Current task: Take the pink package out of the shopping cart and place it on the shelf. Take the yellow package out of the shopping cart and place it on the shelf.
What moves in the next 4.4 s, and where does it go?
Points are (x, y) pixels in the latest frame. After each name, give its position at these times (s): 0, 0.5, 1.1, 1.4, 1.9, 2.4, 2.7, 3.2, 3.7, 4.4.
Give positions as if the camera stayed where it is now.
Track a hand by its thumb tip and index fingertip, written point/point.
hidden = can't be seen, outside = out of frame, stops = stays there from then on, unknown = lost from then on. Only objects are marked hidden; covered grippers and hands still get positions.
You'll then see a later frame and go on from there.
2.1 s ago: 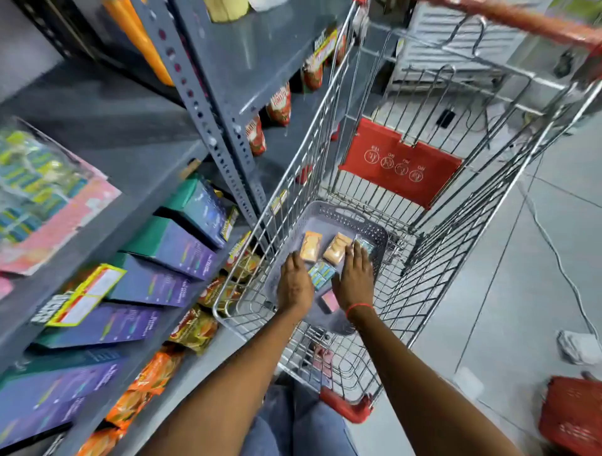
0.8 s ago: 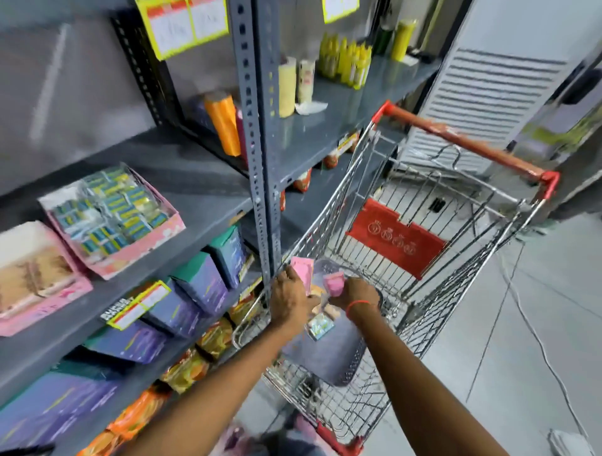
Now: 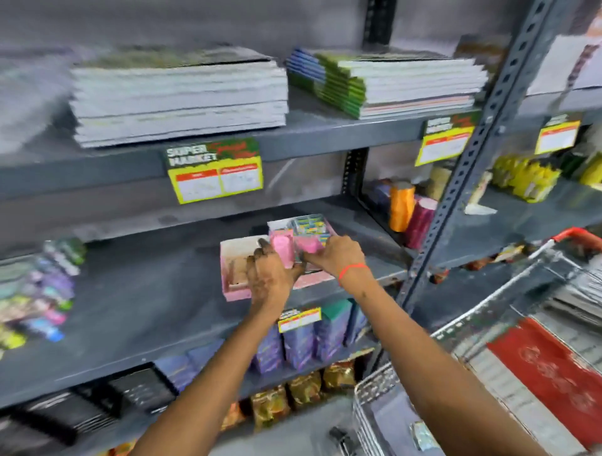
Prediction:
pink package: (282, 248) (238, 265) stops
pink package: (307, 244) (258, 258) (257, 258) (263, 262) stops
yellow package: (425, 399) (425, 399) (425, 399) (425, 399) (425, 399) (425, 399) (425, 399) (428, 395) (469, 347) (326, 234)
yellow package: (449, 421) (449, 421) (449, 421) (449, 421) (449, 421) (449, 421) (449, 421) (457, 416) (489, 365) (359, 235)
left hand: (299, 260)/(259, 246) (241, 278)/(233, 273) (235, 281)/(231, 264) (264, 266)/(263, 249) (413, 304)/(411, 297) (443, 382)/(443, 374) (428, 409)/(419, 389) (420, 405)/(415, 389) (466, 365)/(450, 338) (334, 254)/(313, 247)
right hand: (301, 251)/(321, 248) (260, 275)/(272, 267) (275, 269)/(260, 255) (292, 255)/(287, 241) (427, 302)/(435, 288) (472, 410)/(490, 403) (454, 427)/(475, 433) (443, 426)/(455, 431) (472, 374)/(503, 381) (343, 251)/(367, 241)

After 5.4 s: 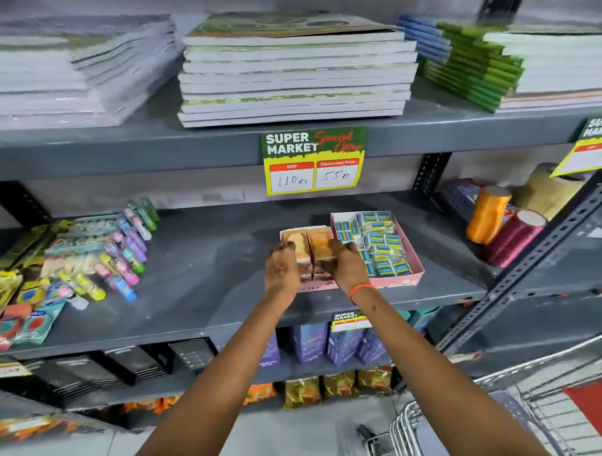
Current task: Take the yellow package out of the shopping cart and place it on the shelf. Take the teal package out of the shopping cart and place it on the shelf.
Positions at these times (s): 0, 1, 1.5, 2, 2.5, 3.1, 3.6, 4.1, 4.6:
teal striped package: outside outside outside outside (507, 453) (468, 293) (352, 230) (349, 229) (347, 228)
teal striped package: outside outside outside outside outside (513, 323) (395, 256) (385, 259) (385, 262)
left hand: (290, 263)/(290, 245) (468, 321)/(461, 308) (493, 436)/(495, 429) outside outside/(501, 425) (478, 315)/(457, 282) (373, 250)/(361, 232) (353, 246)/(358, 242) (356, 259)/(363, 243)
right hand: (327, 263)/(330, 245) (486, 339)/(516, 323) outside outside outside (519, 346)/(529, 334) (397, 271)/(414, 241) (380, 269)/(404, 247) (386, 265)/(401, 253)

